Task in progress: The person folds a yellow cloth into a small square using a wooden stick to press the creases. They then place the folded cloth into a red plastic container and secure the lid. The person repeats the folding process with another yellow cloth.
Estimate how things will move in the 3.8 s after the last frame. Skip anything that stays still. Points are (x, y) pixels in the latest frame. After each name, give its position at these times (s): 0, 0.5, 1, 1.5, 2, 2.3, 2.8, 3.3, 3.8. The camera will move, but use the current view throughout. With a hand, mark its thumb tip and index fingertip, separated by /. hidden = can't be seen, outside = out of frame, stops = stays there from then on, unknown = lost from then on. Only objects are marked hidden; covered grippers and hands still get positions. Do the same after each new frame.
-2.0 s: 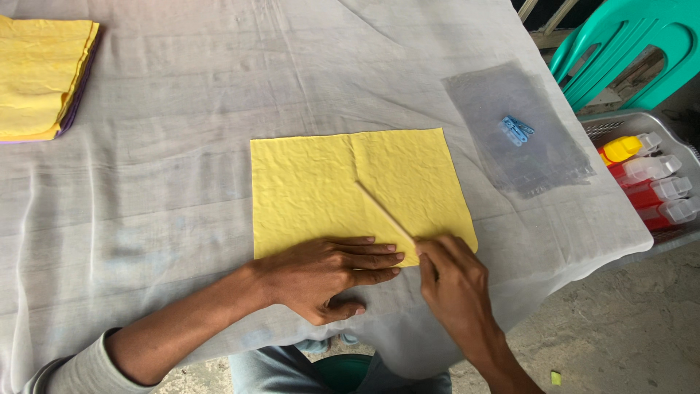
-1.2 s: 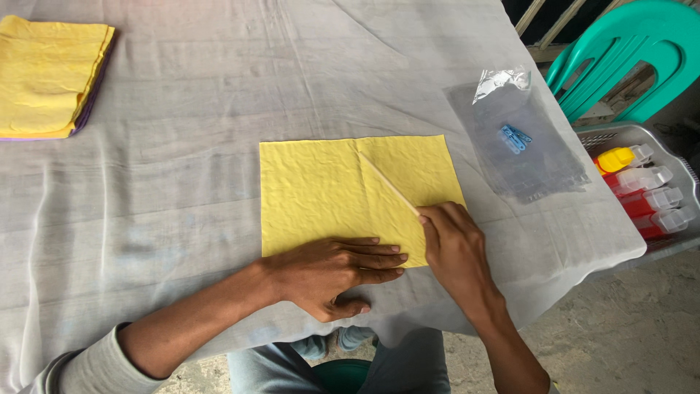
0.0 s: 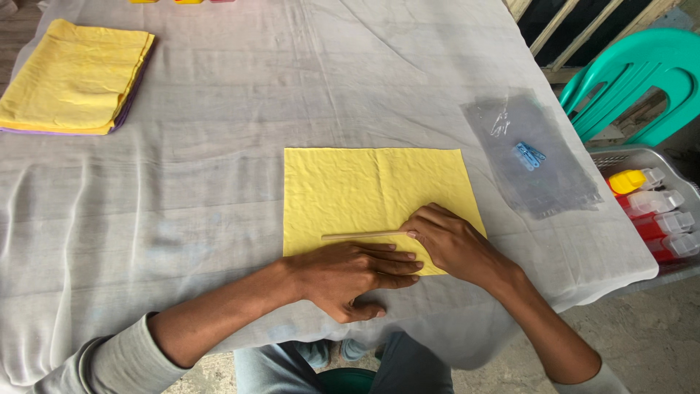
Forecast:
wooden stick: (374, 234) (387, 176) (386, 147) (367, 223) (359, 154) (353, 161) (335, 199) (328, 141) (324, 211)
right hand: (415, 229)/(405, 235) (420, 174)/(412, 179) (421, 154)/(412, 158) (401, 213)/(394, 217) (390, 153)/(385, 159) (387, 164)/(380, 169) (369, 195)/(364, 201) (362, 147)/(357, 152) (357, 205)/(350, 210)

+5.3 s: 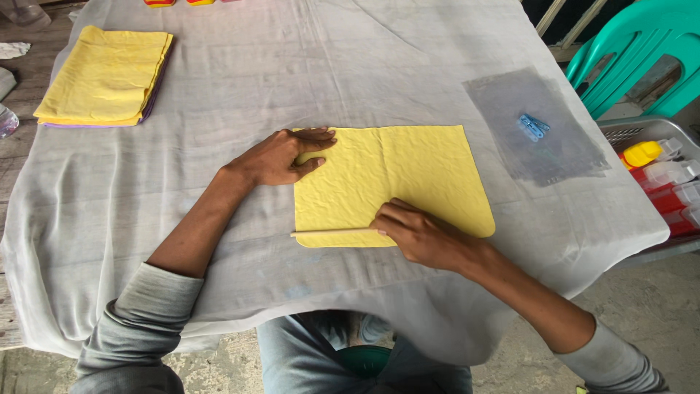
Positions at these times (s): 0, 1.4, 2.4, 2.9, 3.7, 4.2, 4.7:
wooden stick: (342, 232) (468, 195) (410, 170) (495, 152) (464, 165) (511, 165) (510, 174)
left hand: (320, 161)/(338, 143) (361, 284)/(341, 229) (365, 288)/(338, 226) (365, 288)/(338, 226) (363, 289)/(338, 228) (400, 267)/(374, 221) (487, 232)/(486, 231)
right hand: (382, 226)/(385, 239) (478, 223)/(471, 222) (429, 196)/(420, 194) (505, 177)/(496, 174) (477, 189)/(466, 188) (510, 176)/(513, 183) (470, 135)/(465, 140)

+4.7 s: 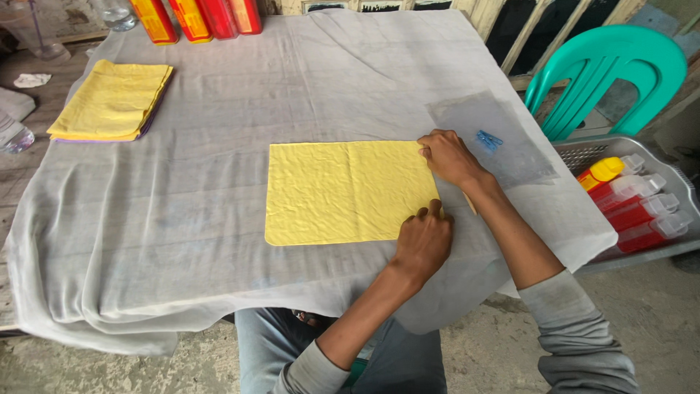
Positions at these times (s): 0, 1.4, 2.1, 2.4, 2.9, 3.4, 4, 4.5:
yellow cloth: (352, 190) (304, 198) (303, 194) (304, 195) (313, 190) (331, 190) stops
wooden stick: (462, 190) (462, 190) (462, 190) (462, 190) (462, 190) (462, 190) (450, 171) (439, 167)
left hand: (441, 233)/(441, 233) (281, 213)/(289, 199) (331, 252)/(335, 236) (343, 246)/(350, 249) (350, 233)/(360, 241) (379, 232)/(384, 240) (376, 287)/(365, 231) (383, 298)/(377, 237)
right hand: (425, 148)/(422, 153) (287, 126)/(284, 129) (336, 136)/(333, 133) (344, 143)/(341, 139) (347, 134)/(342, 129) (364, 132)/(359, 126) (451, 185)/(463, 194) (467, 196)/(460, 191)

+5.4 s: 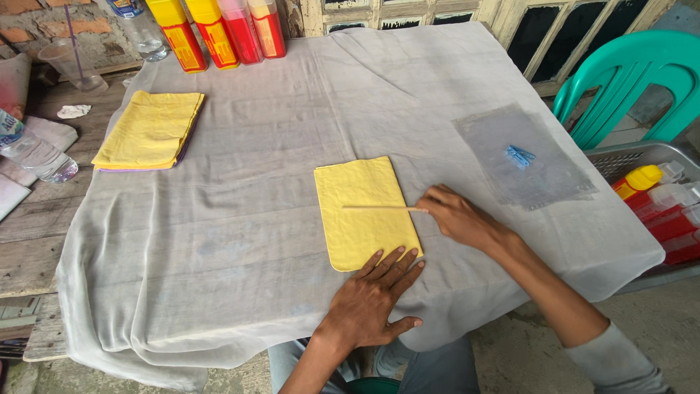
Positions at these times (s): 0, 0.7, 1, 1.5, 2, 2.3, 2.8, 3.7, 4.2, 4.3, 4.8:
wooden stick: (388, 208) (378, 160) (377, 242) (373, 182) (377, 156) (374, 175) (372, 176) (459, 160) (372, 221) (374, 205) (360, 161)
left hand: (422, 322)/(424, 264) (420, 321)/(424, 263) (419, 322)/(424, 263) (420, 322)/(424, 263) (421, 322)/(424, 263) (421, 317)/(429, 261) (359, 175)/(378, 167) (395, 214)/(413, 189) (431, 294)/(465, 268) (429, 303)/(467, 268) (427, 307)/(466, 269)
right hand: (436, 209)/(422, 216) (419, 167)/(414, 176) (420, 231)/(416, 239) (423, 183)/(403, 188) (423, 162)/(410, 167) (412, 171)/(409, 179) (401, 179)/(400, 184) (486, 186)/(478, 180) (416, 204)/(401, 213) (421, 193)/(401, 200) (405, 156)/(394, 160)

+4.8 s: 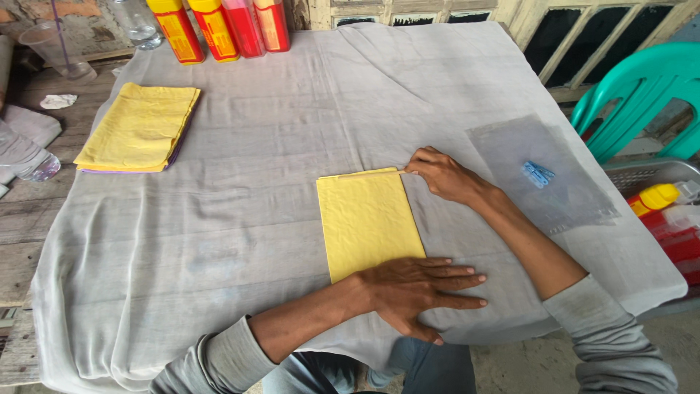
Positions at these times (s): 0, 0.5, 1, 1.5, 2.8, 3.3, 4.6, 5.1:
wooden stick: (370, 174) (345, 252) (368, 184) (369, 191) (378, 171) (382, 239) (380, 280) (376, 246)
left hand: (441, 345)/(485, 304) (439, 344)/(484, 303) (440, 345)/(485, 302) (440, 345)/(486, 302) (429, 257)/(449, 219) (374, 182)/(380, 200) (372, 183)/(388, 198) (373, 184)/(389, 199)
right hand: (418, 170)/(406, 174) (393, 219)/(376, 230) (416, 178)/(395, 183) (413, 186)/(397, 187) (417, 169)/(411, 175) (424, 233)/(421, 244) (427, 268)/(420, 281) (431, 242)/(423, 253)

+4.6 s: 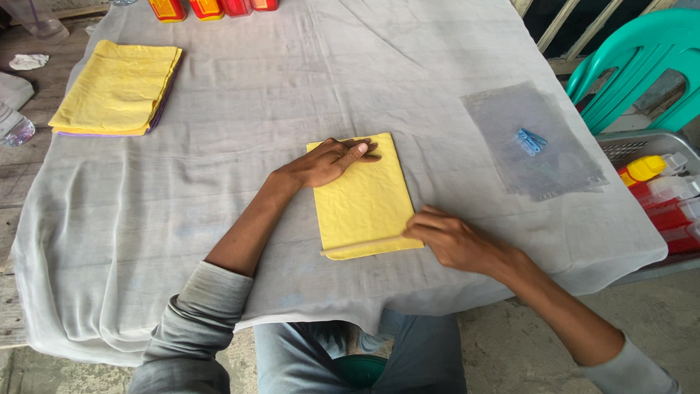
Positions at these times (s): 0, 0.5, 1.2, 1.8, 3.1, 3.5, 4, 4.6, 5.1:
yellow cloth: (364, 195) (364, 195) (364, 195) (362, 197) (366, 176) stops
wooden stick: (371, 243) (367, 209) (434, 231) (474, 198) (474, 198) (470, 191) (381, 207) (363, 160) (358, 127)
left hand: (363, 144)/(379, 161) (364, 144)/(380, 162) (373, 158)/(386, 150) (378, 148)/(381, 150) (275, 165)/(271, 129) (247, 172)/(251, 144) (397, 275)/(418, 243) (395, 286)/(427, 245) (394, 287)/(426, 244)
right hand: (417, 231)/(411, 244) (422, 205)/(413, 216) (483, 233)/(473, 243) (442, 230)/(448, 228) (422, 210)/(429, 203) (494, 212)/(495, 209) (423, 198)/(418, 204) (393, 153)/(399, 160) (392, 132)/(395, 141)

